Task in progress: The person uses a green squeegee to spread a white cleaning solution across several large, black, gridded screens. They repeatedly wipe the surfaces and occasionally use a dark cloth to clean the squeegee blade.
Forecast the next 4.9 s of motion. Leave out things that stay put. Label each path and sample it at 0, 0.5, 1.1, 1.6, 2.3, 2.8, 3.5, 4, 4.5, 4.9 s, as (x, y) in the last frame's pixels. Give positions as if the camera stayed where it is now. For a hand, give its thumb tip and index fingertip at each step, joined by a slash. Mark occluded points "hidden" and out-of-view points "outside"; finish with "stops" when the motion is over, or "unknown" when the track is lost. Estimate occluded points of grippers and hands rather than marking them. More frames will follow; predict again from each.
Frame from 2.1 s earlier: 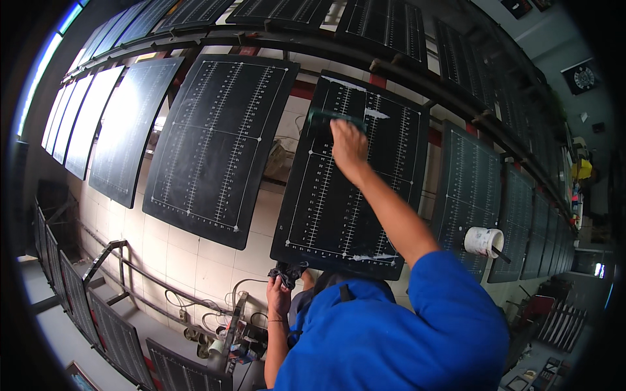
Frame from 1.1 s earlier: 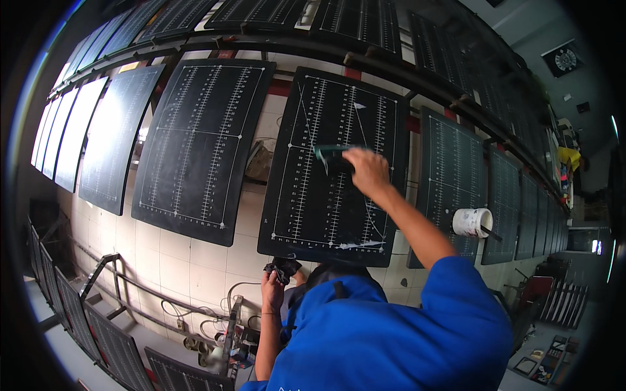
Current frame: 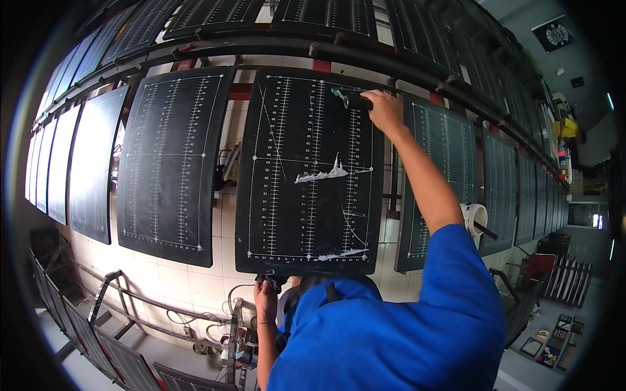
green squeegee with black handle: (359, 99) (317, 123) (359, 117) (346, 232) (371, 169) (428, 144) (310, 84) (319, 227) (335, 200) (333, 82)
dark crumpled cloth: (272, 282) (271, 282) (271, 281) (303, 274) (308, 274) (302, 281) (324, 283) stops
left hand: (266, 279)/(269, 275) (266, 280)/(269, 276) (266, 279)/(269, 277) (297, 271)/(302, 267) (297, 273)/(302, 267) (297, 281)/(300, 274) (320, 280)/(323, 273) stops
right hand: (375, 107)/(363, 96) (335, 119)/(322, 117) (376, 128)/(364, 115) (354, 245)/(352, 234) (385, 172)/(380, 170) (429, 158)/(434, 153) (304, 86)/(300, 81) (336, 222)/(320, 219) (352, 207)/(340, 201) (343, 85)/(334, 75)

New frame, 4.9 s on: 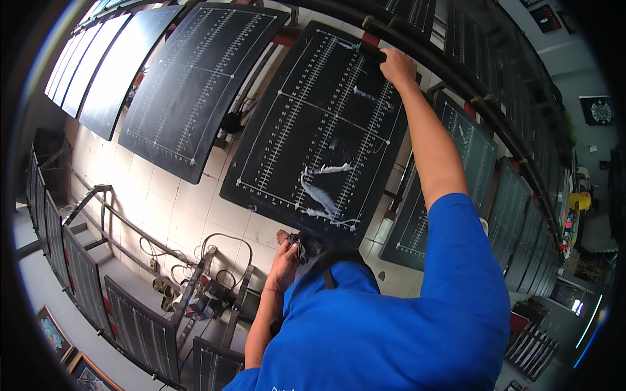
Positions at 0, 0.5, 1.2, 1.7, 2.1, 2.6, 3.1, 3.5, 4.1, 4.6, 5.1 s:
green squeegee with black handle: (379, 56) (321, 206) (333, 215) (325, 218) (333, 156) (329, 198) (391, 145) (454, 142) (433, 193) (409, 130) (345, 36)
dark crumpled cloth: (304, 246) (314, 242) (313, 240) (306, 246) (305, 248) (312, 244) (296, 242) (294, 241) (301, 238) (296, 244) (282, 264)
left hand: (296, 244)/(301, 237) (304, 241)/(312, 235) (299, 238)/(307, 232) (296, 242)/(304, 236) (292, 245)/(301, 239) (300, 243)/(308, 237) (284, 242)/(292, 233) (283, 239)/(290, 233) (291, 236)/(298, 232) (286, 243)/(294, 236) (272, 265)/(274, 261)
right hand: (387, 61)/(382, 50) (331, 213)/(324, 205) (349, 229)/(343, 213) (340, 234)/(328, 219) (351, 164)/(344, 147) (350, 204)/(342, 188) (406, 150)/(401, 147) (461, 145)/(463, 146) (423, 209)/(426, 208) (418, 148)/(422, 137) (348, 44)/(348, 47)

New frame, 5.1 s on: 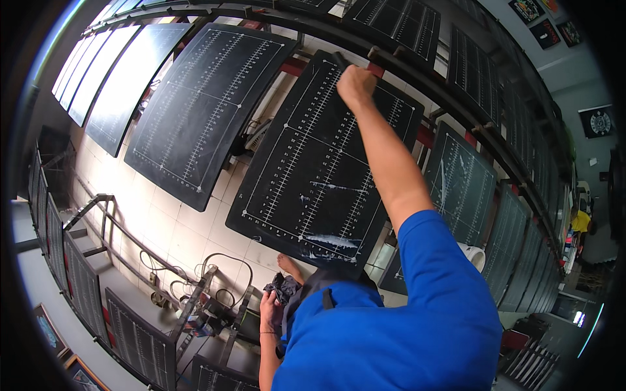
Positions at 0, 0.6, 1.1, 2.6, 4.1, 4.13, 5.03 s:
green squeegee with black handle: (347, 66) (329, 63) (367, 89) (392, 86) (327, 78) (326, 88) (381, 134)
dark crumpled cloth: (283, 289) (281, 288) (276, 285) (268, 296) (270, 308) (270, 306) (271, 282)
left hand: (274, 291)/(275, 286) (272, 290)/(274, 286) (269, 288)/(270, 284) (263, 295)/(264, 295) (262, 307)/(262, 307) (263, 305)/(263, 304) (263, 281)/(267, 277)
right hand: (350, 75)/(350, 78) (332, 66)/(333, 66) (378, 98)/(374, 84) (400, 94)/(398, 82) (337, 81)/(335, 80) (335, 91)/(332, 90) (392, 145)/(385, 132)

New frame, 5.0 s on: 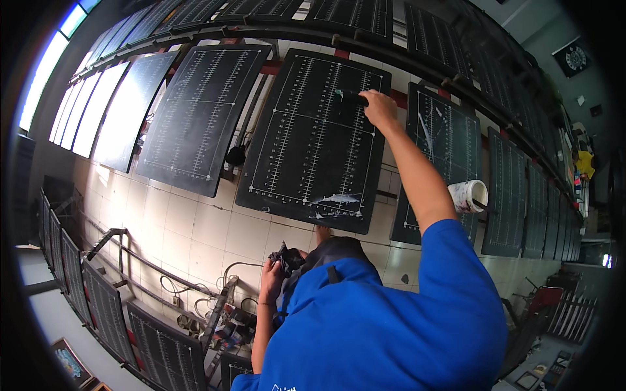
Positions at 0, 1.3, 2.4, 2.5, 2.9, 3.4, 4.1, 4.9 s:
green squeegee with black handle: (356, 100) (362, 72) (327, 197) (315, 198) (290, 200) (279, 183) (310, 203) (305, 200)
dark crumpled cloth: (287, 260) (309, 265) (324, 238) (317, 235) (296, 223) (313, 224) (317, 227) (321, 231)
left hand: (279, 261)/(282, 256) (298, 265)/(301, 262) (320, 232)/(326, 228) (317, 229)/(321, 224) (294, 218)/(296, 213) (306, 224)/(309, 217) (311, 231)/(310, 224) (315, 233)/(315, 226)
right hand: (367, 106)/(359, 98) (372, 76)/(366, 68) (325, 218)/(335, 206) (316, 218)/(326, 205) (298, 214)/(306, 202) (293, 182)/(285, 173) (322, 189)/(306, 197) (320, 188)/(307, 194)

